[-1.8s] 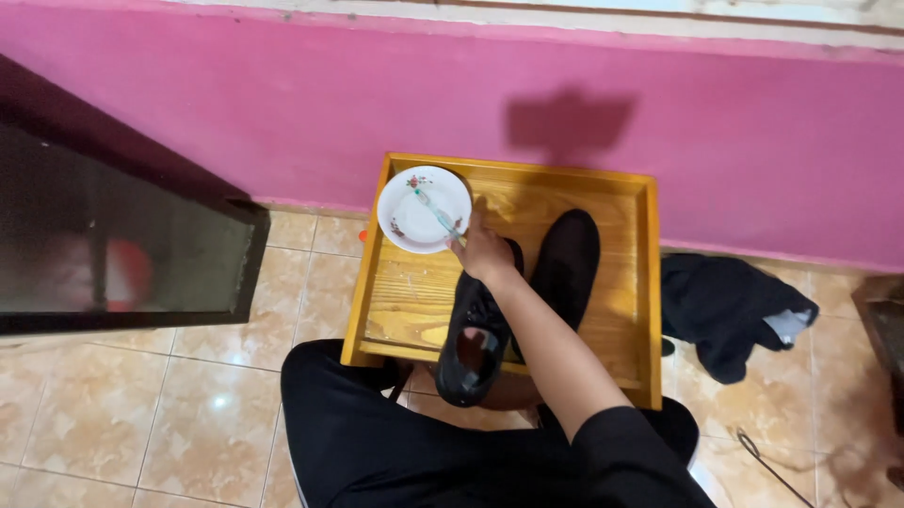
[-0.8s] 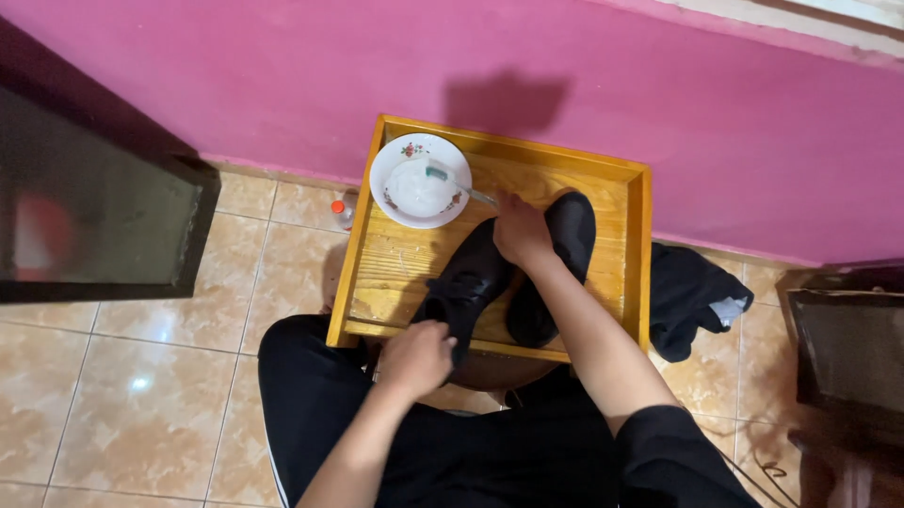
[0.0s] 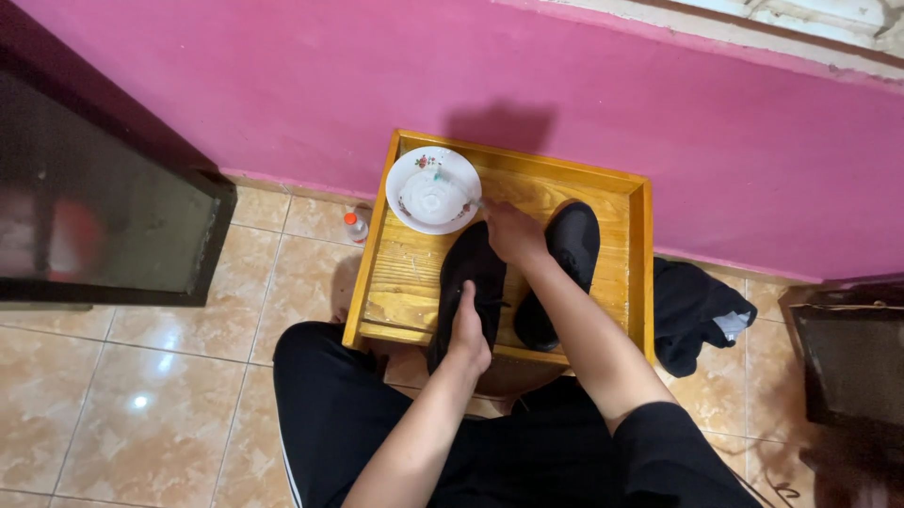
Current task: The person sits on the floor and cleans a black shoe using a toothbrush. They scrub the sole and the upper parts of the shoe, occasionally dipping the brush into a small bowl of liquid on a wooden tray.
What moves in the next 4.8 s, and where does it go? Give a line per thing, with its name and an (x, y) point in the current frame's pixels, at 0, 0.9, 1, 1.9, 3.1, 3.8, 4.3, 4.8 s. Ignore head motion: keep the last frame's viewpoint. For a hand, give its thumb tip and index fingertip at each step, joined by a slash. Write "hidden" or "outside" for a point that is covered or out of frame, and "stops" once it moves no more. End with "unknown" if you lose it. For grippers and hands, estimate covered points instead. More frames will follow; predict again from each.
green and white toothbrush: (469, 196) (514, 235) (534, 253) (532, 345) (580, 335) (559, 363) (534, 367) (530, 374)
black lace-up shoe: (472, 285) (473, 292) (479, 293) (519, 301) (510, 294) (495, 298) (502, 297) (512, 316)
left hand: (474, 278)/(471, 291) (488, 332)/(483, 329) (476, 331)/(471, 331) (460, 299)/(499, 297) (452, 283)/(492, 296) (467, 346)/(473, 313) (462, 348)/(471, 318) (457, 339)/(464, 340)
right hand: (486, 220)/(481, 205) (518, 250)/(506, 229) (541, 274)/(528, 248) (570, 357)/(537, 337) (610, 355)/(575, 342) (588, 370)/(560, 358) (570, 376)/(536, 361) (560, 387)/(530, 373)

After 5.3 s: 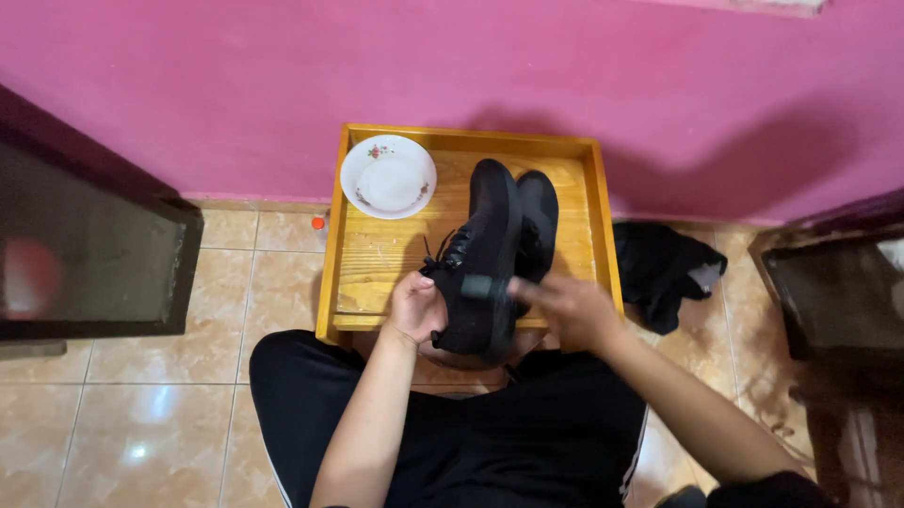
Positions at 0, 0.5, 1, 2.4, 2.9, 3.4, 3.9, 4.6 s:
green and white toothbrush: (514, 289) (500, 329) (526, 304) (492, 301) (529, 284) (467, 331) (469, 329) (487, 302)
black lace-up shoe: (482, 261) (476, 257) (453, 255) (446, 304) (460, 306) (427, 304) stops
left hand: (430, 280)/(467, 261) (422, 274)/(459, 260) (441, 299)/(441, 279) (424, 311)/(438, 307) (434, 313)/(451, 309) (407, 313)/(427, 309) stops
right hand: (541, 302)/(507, 291) (535, 326)/(501, 319) (553, 320)/(525, 311) (516, 328)/(483, 313) (549, 314)/(526, 286) (500, 341)/(475, 327) (503, 343)/(473, 324) (508, 334)/(483, 316)

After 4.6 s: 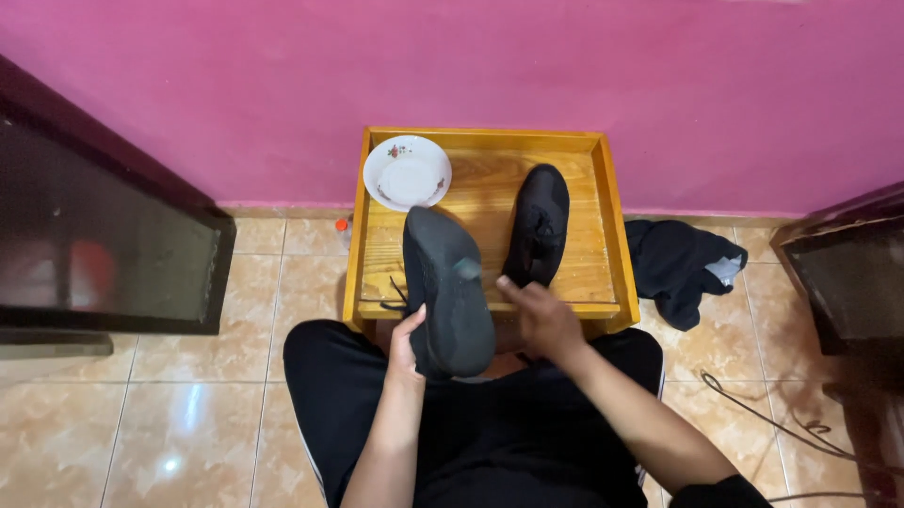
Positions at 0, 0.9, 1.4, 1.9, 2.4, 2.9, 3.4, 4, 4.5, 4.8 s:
green and white toothbrush: (500, 284) (522, 295) (516, 284) (510, 276) (521, 265) (521, 277) (496, 281) (504, 273) (517, 282) (511, 285)
black lace-up shoe: (448, 292) (435, 290) (446, 295) (459, 298) (458, 304) (446, 302) (460, 307) (451, 308) stops
left hand: (427, 305)/(446, 302) (418, 303)/(434, 296) (433, 312)/(437, 298) (440, 317)/(446, 307) (438, 322)/(444, 309) (425, 321)/(440, 312) (440, 325)/(447, 311) (430, 328)/(438, 314) stops
right hand: (521, 313)/(496, 297) (536, 321)/(515, 297) (531, 316)/(507, 290) (531, 305)/(507, 283) (535, 295)/(513, 269) (536, 306)/(518, 280) (519, 304)/(490, 287) (521, 300)/(499, 278) (529, 316)/(508, 290) (527, 313)/(506, 292)

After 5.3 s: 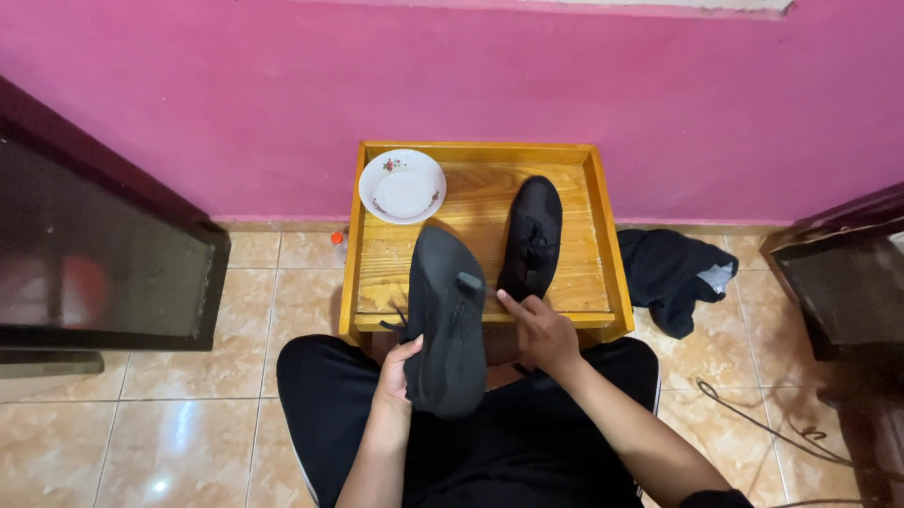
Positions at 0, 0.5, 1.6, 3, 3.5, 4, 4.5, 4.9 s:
green and white toothbrush: (500, 295) (500, 304) (503, 305) (490, 332) (494, 313) (495, 255) (507, 254) (493, 270)
black lace-up shoe: (446, 320) (440, 317) (411, 306) (402, 297) (411, 307) (426, 318) (434, 325) (428, 326)
left hand: (427, 339)/(433, 322) (418, 336)/(430, 324) (399, 325)/(411, 312) (390, 317)/(406, 306) (396, 330)/(408, 317) (406, 341)/(408, 311) (411, 347)/(421, 330) (405, 351)/(415, 325)
right hand: (520, 324)/(493, 304) (519, 329)/(495, 307) (517, 331)/(496, 310) (517, 346)/(493, 327) (513, 340)/(491, 319) (503, 293)/(494, 261) (516, 290)/(507, 257) (509, 300)/(501, 266)

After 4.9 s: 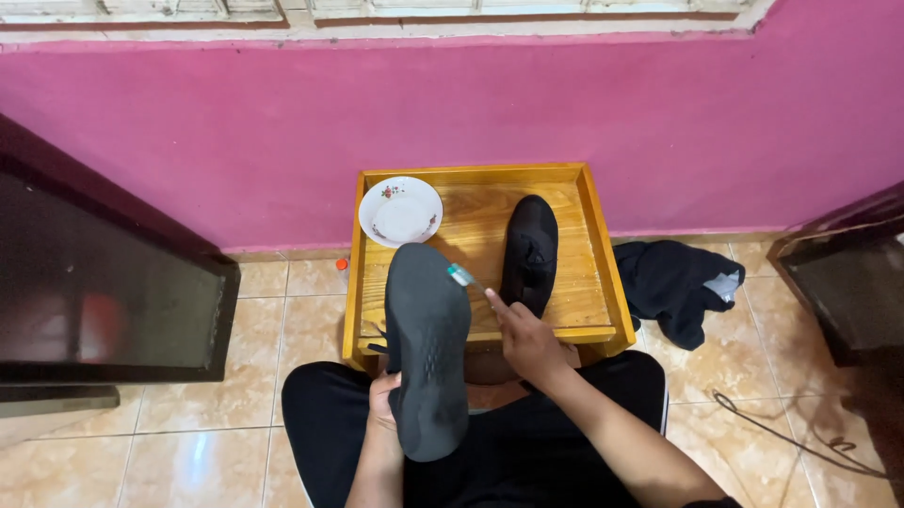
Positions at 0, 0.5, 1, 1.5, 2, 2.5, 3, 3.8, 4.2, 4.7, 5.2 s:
green and white toothbrush: (486, 292) (485, 308) (501, 279) (463, 365) (481, 344) (496, 299) (483, 330) (554, 287) (585, 309) (601, 315) (539, 271)
black lace-up shoe: (427, 350) (436, 346) (443, 344) (447, 318) (443, 314) (450, 317) (454, 312) (427, 323) (477, 333) (491, 306) (420, 307)
left hand: (405, 376)/(414, 349) (435, 365)/(434, 345) (442, 357)/(437, 336) (414, 326)/(450, 329) (391, 314)/(439, 313) (382, 313)/(448, 317) (381, 309)/(453, 311) (457, 362)/(433, 372) (471, 375)/(466, 375) (420, 327)/(418, 331) (324, 339)/(370, 345)
right hand: (504, 320)/(494, 288) (518, 328)/(490, 308) (528, 311)/(495, 294) (497, 370)/(463, 360) (517, 352)/(481, 343) (519, 332)/(485, 314) (511, 357)/(477, 346) (544, 312)/(569, 274) (552, 322)/(562, 315) (573, 320)/(575, 313) (529, 296)/(530, 272)

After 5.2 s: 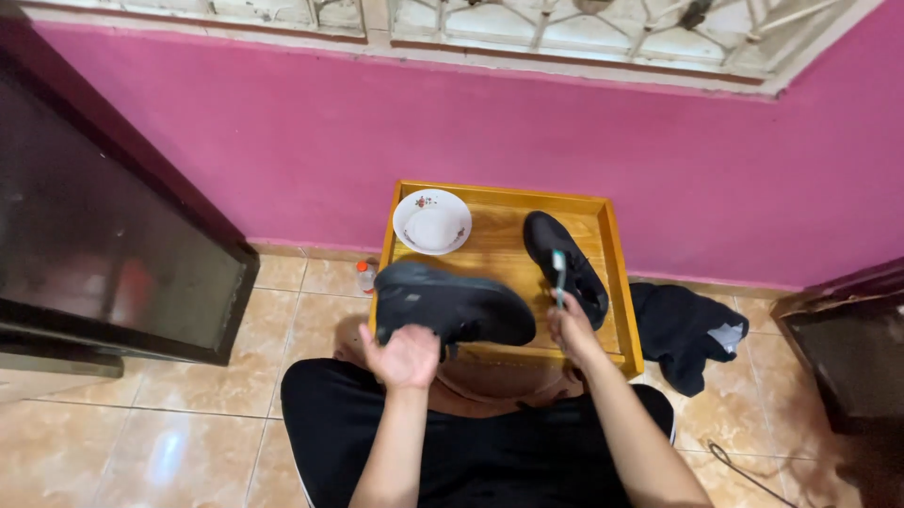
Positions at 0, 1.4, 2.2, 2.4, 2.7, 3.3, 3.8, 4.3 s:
green and white toothbrush: (559, 291) (470, 249) (465, 234) (462, 234) (467, 228) (463, 231) (473, 227) (510, 296)
black lace-up shoe: (449, 306) (412, 310) (429, 296) (433, 297) (435, 300) (440, 305) (444, 308) (446, 282)
left hand: (356, 324)/(399, 335) (370, 320)/(383, 338) (360, 310)/(398, 307) (366, 312)/(400, 327) (349, 313)/(398, 320) (376, 315)/(402, 334) (371, 320)/(417, 294) (390, 303)/(426, 318)
right hand: (548, 313)/(550, 292) (488, 260)/(478, 257) (482, 247)/(472, 227) (481, 247)/(470, 229) (482, 248)/(475, 228) (476, 242)/(469, 230) (484, 242)/(482, 242) (519, 333)/(514, 295)

